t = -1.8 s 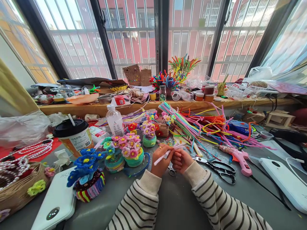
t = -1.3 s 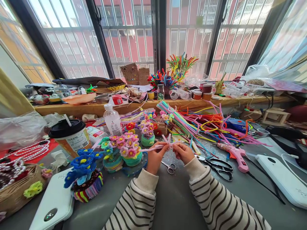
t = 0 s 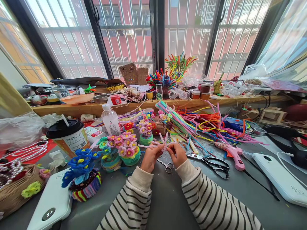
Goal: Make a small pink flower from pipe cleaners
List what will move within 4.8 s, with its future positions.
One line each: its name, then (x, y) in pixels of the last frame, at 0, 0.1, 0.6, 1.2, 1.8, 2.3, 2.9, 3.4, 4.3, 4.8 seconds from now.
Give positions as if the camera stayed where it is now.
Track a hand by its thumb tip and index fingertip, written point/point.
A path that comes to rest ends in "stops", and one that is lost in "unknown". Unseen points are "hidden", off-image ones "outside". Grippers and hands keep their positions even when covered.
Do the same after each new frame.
left hand: (163, 145)/(161, 144) (163, 145)/(162, 143) (166, 145)/(167, 147) (168, 146)/(168, 149) (166, 146)/(165, 146) stops
right hand: (168, 148)/(168, 151) (168, 147)/(168, 149) (170, 146)/(170, 144) (170, 145)/(172, 145) (172, 146)/(171, 144) (170, 149)/(167, 148) (170, 147)/(170, 148) (170, 145)/(170, 149) (169, 147)/(171, 150) (171, 146)/(173, 149)

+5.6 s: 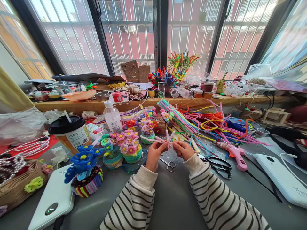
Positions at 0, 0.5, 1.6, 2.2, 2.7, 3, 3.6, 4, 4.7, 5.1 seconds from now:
left hand: (167, 143)/(167, 142) (167, 143)/(165, 142) (169, 145)/(167, 144) (173, 148)/(172, 148) (168, 144)/(168, 143) (169, 144)/(169, 145) (168, 144)/(166, 145) (166, 144)/(164, 145) (169, 145)/(167, 144) (168, 145)/(166, 144)
right hand: (174, 142)/(173, 146) (171, 146)/(169, 147) (175, 142)/(174, 143) (178, 141)/(178, 142) (177, 144)/(175, 140) (176, 144)/(174, 143) (173, 145)/(173, 143) (173, 144)/(174, 144) (175, 144)/(173, 140) (174, 145)/(171, 144)

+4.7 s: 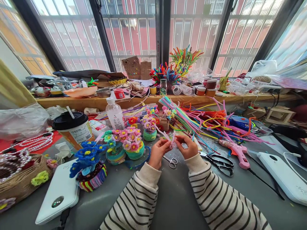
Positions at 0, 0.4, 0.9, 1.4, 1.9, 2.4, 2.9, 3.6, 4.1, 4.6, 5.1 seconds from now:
right hand: (177, 141)/(175, 137) (177, 142)/(174, 141) (176, 143)/(172, 143) (174, 141)/(173, 143) (176, 143)/(172, 142) (173, 145)/(174, 147) (175, 143)/(175, 147) (174, 145)/(174, 145) stops

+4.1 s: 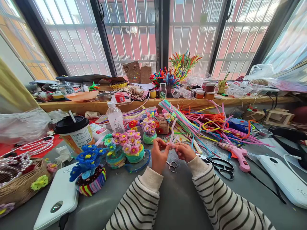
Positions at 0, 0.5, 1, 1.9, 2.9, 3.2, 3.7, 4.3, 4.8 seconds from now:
left hand: (170, 145)/(164, 145) (170, 145)/(163, 144) (170, 144)/(164, 144) (171, 146)/(170, 143) (169, 145)/(168, 143) (169, 145)/(167, 143) (170, 145)/(168, 144) (172, 147)/(173, 146) (172, 146)/(171, 145)

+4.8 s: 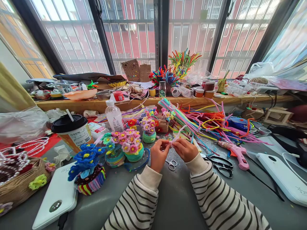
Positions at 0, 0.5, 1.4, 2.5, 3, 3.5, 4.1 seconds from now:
left hand: (171, 145)/(171, 143) (174, 148)/(177, 146) (172, 146)/(170, 145) (171, 145)/(171, 144) (177, 150)/(176, 152) (170, 143)/(172, 144) (171, 144)/(172, 144)
right hand: (175, 146)/(172, 144) (176, 143)/(176, 149) (176, 142)/(176, 145) (177, 141)/(176, 143) (181, 139)/(180, 139) (180, 141)/(177, 139) (176, 145)/(174, 144)

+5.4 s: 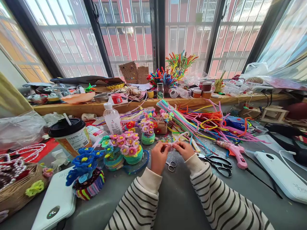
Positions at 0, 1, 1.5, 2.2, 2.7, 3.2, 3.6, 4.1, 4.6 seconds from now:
left hand: (171, 146)/(171, 146) (169, 146)/(169, 146) (170, 147)/(171, 147) (167, 144)/(167, 144) (169, 147)/(171, 146) (169, 145)/(168, 144) (173, 148)/(171, 146) (174, 149)/(174, 149) (177, 154)/(175, 155)

